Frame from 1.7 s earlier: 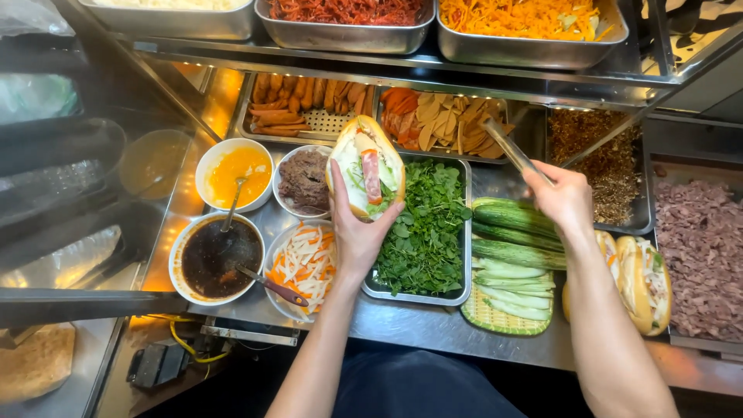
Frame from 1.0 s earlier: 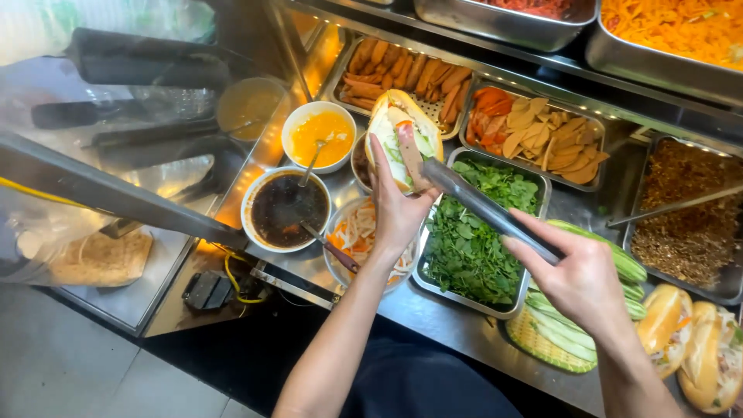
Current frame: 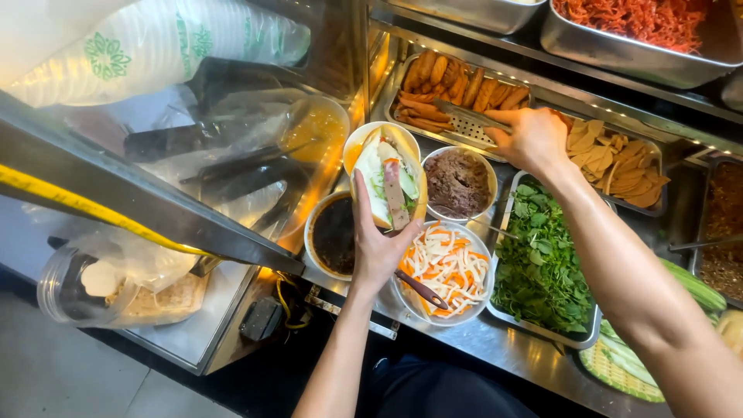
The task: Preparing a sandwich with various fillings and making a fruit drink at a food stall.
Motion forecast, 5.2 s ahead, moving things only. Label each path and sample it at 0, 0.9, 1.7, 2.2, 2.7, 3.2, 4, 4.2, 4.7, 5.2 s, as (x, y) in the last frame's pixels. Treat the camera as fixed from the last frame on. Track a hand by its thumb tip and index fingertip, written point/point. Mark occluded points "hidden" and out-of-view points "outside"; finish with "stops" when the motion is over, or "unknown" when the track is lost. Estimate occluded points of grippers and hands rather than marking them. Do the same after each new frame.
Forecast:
open baguette sandwich: (389, 179) (389, 176) (732, 313) outside outside outside outside outside outside outside
metal tongs: (476, 118) (469, 168) outside outside outside outside outside outside outside outside
slice of pork roll: (396, 195) (396, 194) (724, 341) outside outside outside outside outside outside outside
small sausage piece: hidden (405, 132) (730, 305) outside outside outside outside outside outside outside
left hand: (418, 223)/(352, 169) (418, 220)/(355, 171) (730, 381)/(690, 275) outside outside outside outside outside outside outside
right hand: (487, 131)/(483, 115) (493, 193)/(489, 175) outside outside outside outside outside outside outside outside

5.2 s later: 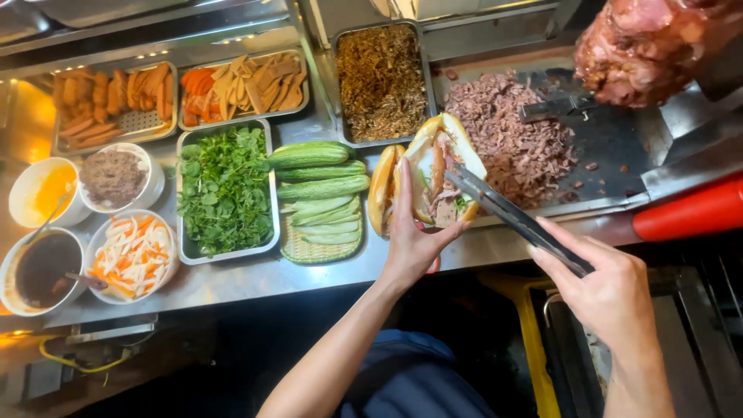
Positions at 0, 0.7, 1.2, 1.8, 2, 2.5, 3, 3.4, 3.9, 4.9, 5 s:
open baguette sandwich: (442, 171) (38, 232) outside outside outside outside outside outside outside (45, 162) (53, 151)
metal tongs: (517, 218) outside outside outside outside outside outside (11, 220) (28, 203) outside outside
slice of pork roll: (445, 209) (67, 267) hidden hidden hidden hidden hidden hidden hidden hidden hidden
small sausage piece: (438, 168) (29, 229) outside outside outside hidden hidden hidden hidden hidden hidden
portion of chopped meat: (448, 186) (41, 224) outside outside outside hidden hidden hidden hidden hidden hidden
pinch of pale meat floss: hidden hidden hidden outside outside outside outside outside outside (40, 152) (47, 137)
left hand: (466, 224)/(401, 162) (97, 274)/outside outside outside outside outside outside outside outside (38, 201)/(23, 159) (50, 187)/(28, 145)
right hand: (536, 255)/(541, 218) outside outside outside outside outside outside (34, 248)/(21, 210) (50, 232)/(40, 188) outside outside

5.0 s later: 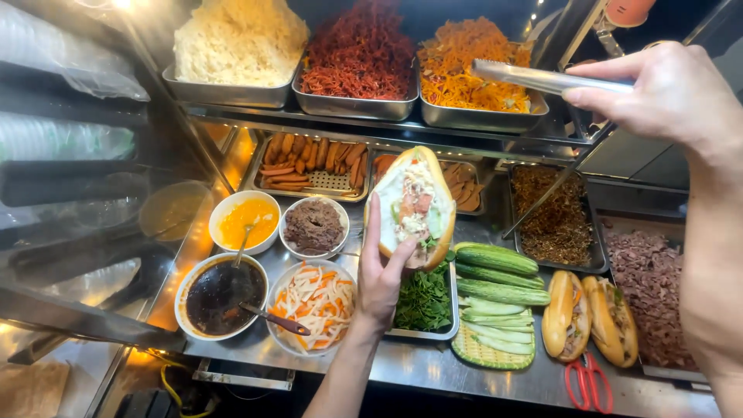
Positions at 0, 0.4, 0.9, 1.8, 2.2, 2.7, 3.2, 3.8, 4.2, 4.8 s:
open baguette sandwich: (412, 209) (403, 201) (369, 229) (240, 304) (238, 298) (255, 280) (266, 274) (264, 276) (262, 281) (269, 287)
metal tongs: (551, 80) (508, 181) (461, 222) (338, 308) (327, 315) (303, 285) (281, 302) (311, 303) (308, 300) (284, 327)
pinch of pale meat floss: (414, 197) (405, 200) (371, 242) (245, 310) (244, 304) (260, 288) hidden hidden hidden hidden
pinch of orange shreds: (479, 70) (414, 176) (376, 222) (242, 292) (239, 287) (255, 273) hidden hidden hidden hidden
bunch of pickled radish and carrot strips: hidden hidden hidden (321, 295) (310, 298) (257, 253) (256, 268) (268, 270) (268, 272) (270, 283)
left hand: (412, 240)/(373, 195) (402, 226)/(368, 191) (366, 263)/(332, 222) (249, 335)/(199, 310) (246, 328)/(201, 309) (245, 319)/(217, 295) (259, 312)/(234, 284) (254, 313)/(230, 285) (248, 322)/(226, 294) (257, 322)/(232, 294)
right hand: (572, 89)/(575, 70) (538, 203)/(529, 168) (495, 244)/(485, 208) (389, 298)/(375, 282) (380, 301)/(375, 284) (376, 279)/(368, 252) (356, 295)/(350, 264) (378, 302)/(374, 269) (380, 293)/(375, 265) (363, 322)/(357, 286)

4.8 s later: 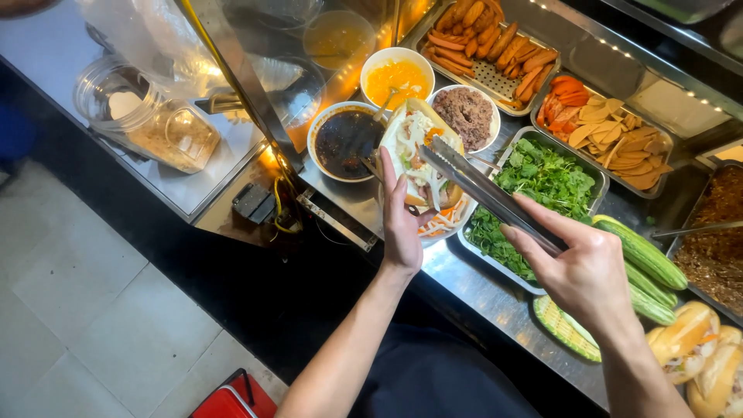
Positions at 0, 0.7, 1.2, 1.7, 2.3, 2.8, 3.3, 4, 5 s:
open baguette sandwich: (423, 156) (397, 162) (414, 151) (423, 149) (351, 158) (305, 193) (302, 199) (341, 137) (343, 142)
metal tongs: (492, 195) (510, 181) (480, 178) (496, 161) (525, 219) (452, 237) stops
sauce ladle with brown handle: (371, 167) (371, 167) (371, 167) (371, 167) (371, 167) (374, 161) (374, 131) (425, 147) (418, 120)
bunch of pickled radish and carrot strips: (418, 153) (400, 165) (414, 155) (418, 149) (348, 157) (310, 192) (308, 197) hidden (349, 140)
left hand: (402, 181)/(382, 145) (374, 184)/(358, 151) (392, 186)/(370, 148) (401, 192)/(378, 146) (341, 194)/(308, 157) (298, 234)/(265, 197) (293, 235)/(266, 197) (328, 169)/(305, 130) (323, 176)/(306, 132)
right hand: (507, 237)/(515, 200) (523, 223)/(535, 185) (491, 227)/(507, 183) (497, 212)/(515, 175) (516, 247)/(533, 223) (393, 168)/(397, 156) (435, 122)/(432, 119) (513, 140)/(506, 136) (518, 151)/(512, 137)

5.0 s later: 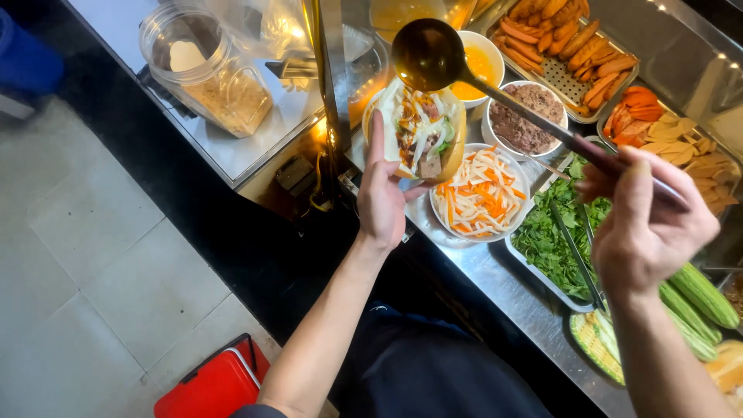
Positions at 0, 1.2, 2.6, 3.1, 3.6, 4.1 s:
open baguette sandwich: (418, 128) (638, 216) outside outside outside hidden
sauce ladle with brown handle: (534, 118) (490, 157) hidden hidden hidden hidden
bunch of pickled radish and carrot strips: (418, 125) (636, 218) hidden hidden hidden hidden
left hand: (393, 162)/(377, 111) (577, 218)/(582, 167) outside outside outside outside
right hand: (631, 167)/(621, 150) (645, 273)/(650, 242) outside outside outside outside

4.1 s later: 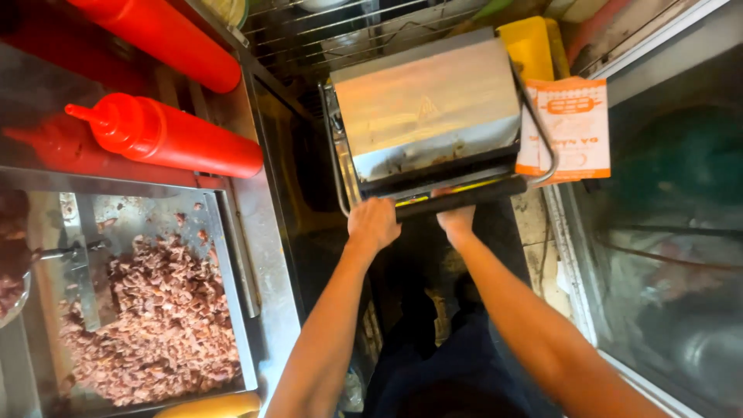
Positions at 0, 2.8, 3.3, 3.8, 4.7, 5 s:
right hand: (443, 187)/(435, 193) outside outside outside outside outside

